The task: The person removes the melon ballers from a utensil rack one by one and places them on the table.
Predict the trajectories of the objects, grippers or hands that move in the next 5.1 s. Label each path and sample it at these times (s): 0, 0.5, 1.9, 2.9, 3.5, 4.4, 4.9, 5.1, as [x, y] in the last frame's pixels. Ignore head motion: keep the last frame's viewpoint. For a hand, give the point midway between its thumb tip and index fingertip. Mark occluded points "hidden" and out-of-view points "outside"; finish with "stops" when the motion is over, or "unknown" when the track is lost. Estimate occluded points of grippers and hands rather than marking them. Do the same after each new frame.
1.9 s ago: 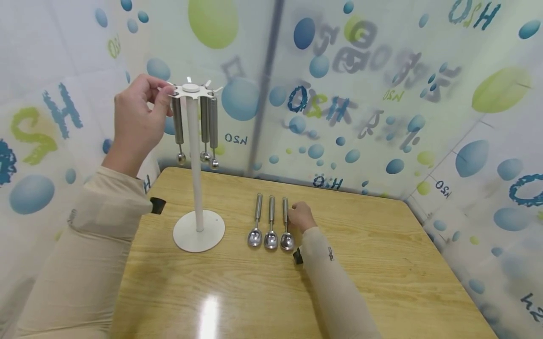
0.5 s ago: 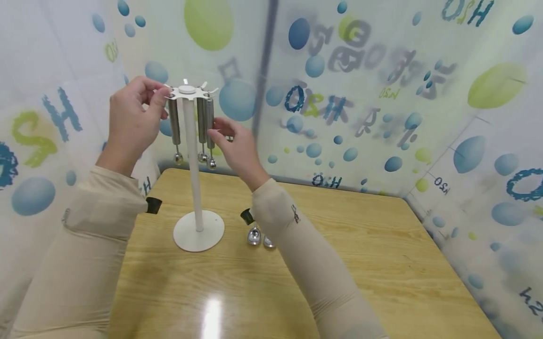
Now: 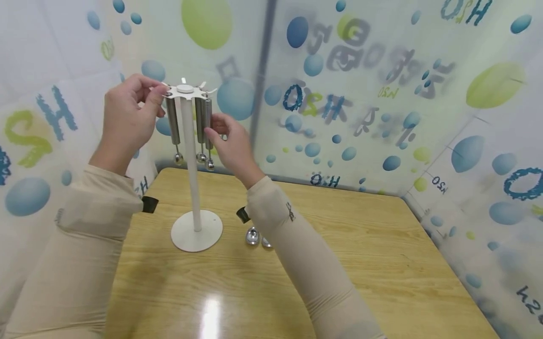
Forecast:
steel melon baller: [208, 129] [209, 130] [201, 132] [198, 135] [197, 134] [257, 148] [292, 165] [299, 173]
right hand: [201, 123] [203, 123] [193, 126] [191, 130] [190, 129] [248, 139] [285, 157] [293, 163]

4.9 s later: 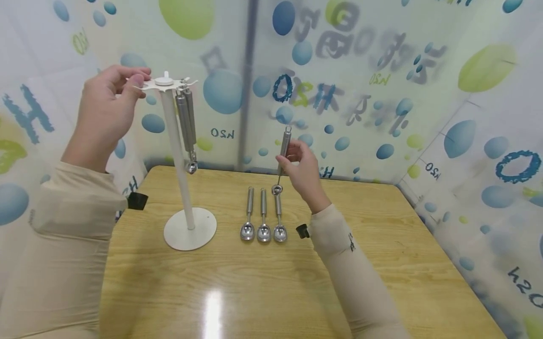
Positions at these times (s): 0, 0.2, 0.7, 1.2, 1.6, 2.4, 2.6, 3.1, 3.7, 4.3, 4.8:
steel melon baller: [283, 159] [293, 166] [306, 187] [305, 201] [302, 212] [294, 214] stops
right hand: [275, 151] [284, 157] [296, 174] [296, 191] [293, 202] [289, 208] [289, 209] [290, 208] [291, 207] [279, 179] [225, 152]

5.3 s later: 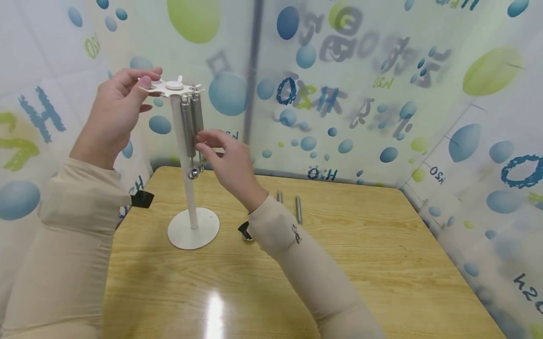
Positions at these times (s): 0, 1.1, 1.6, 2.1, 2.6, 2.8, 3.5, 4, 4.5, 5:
steel melon baller: [189, 137] [190, 137] [192, 135] [214, 142] [252, 160] [265, 167] [297, 183] [314, 194] [320, 203] [318, 212]
right hand: [193, 140] [185, 128] [187, 127] [207, 134] [245, 152] [259, 158] [294, 172] [311, 179] [318, 190] [314, 200]

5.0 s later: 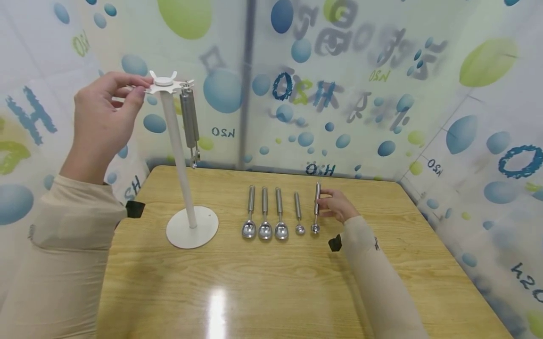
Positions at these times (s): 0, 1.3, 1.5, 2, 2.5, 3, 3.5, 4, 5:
steel melon baller: [189, 130] [189, 130] [189, 130] [189, 130] [189, 130] [189, 130] [190, 129] [191, 127] [270, 168]
right hand: [313, 196] [308, 206] [308, 205] [312, 201] [298, 175] [231, 144] [186, 128] [188, 121] [267, 154]

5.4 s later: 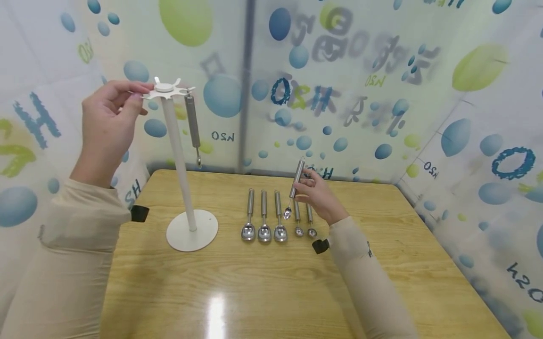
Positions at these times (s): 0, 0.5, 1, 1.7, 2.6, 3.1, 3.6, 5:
steel melon baller: [294, 189] [310, 207] [327, 218] stops
steel melon baller: [193, 129] [193, 129] [193, 129] [193, 129] [193, 129] [193, 129] [193, 129] [205, 131]
right hand: [293, 176] [306, 194] [322, 208] [320, 212] [298, 171] [252, 154] [204, 130] [199, 113]

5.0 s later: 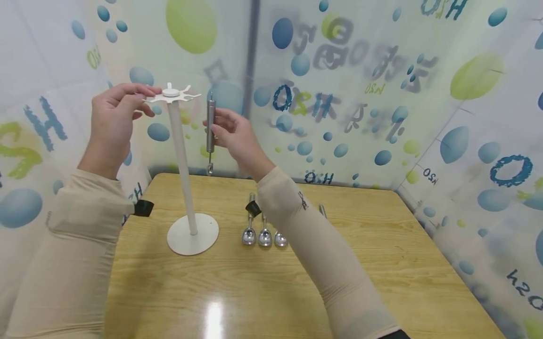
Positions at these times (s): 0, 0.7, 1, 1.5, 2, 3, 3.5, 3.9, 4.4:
steel melon baller: [210, 135] [237, 160] [246, 170] [262, 179] [274, 186] [294, 197] [309, 202] [318, 209] [332, 219]
right hand: [203, 118] [230, 144] [239, 153] [256, 162] [268, 168] [288, 180] [304, 186] [312, 196] [326, 204]

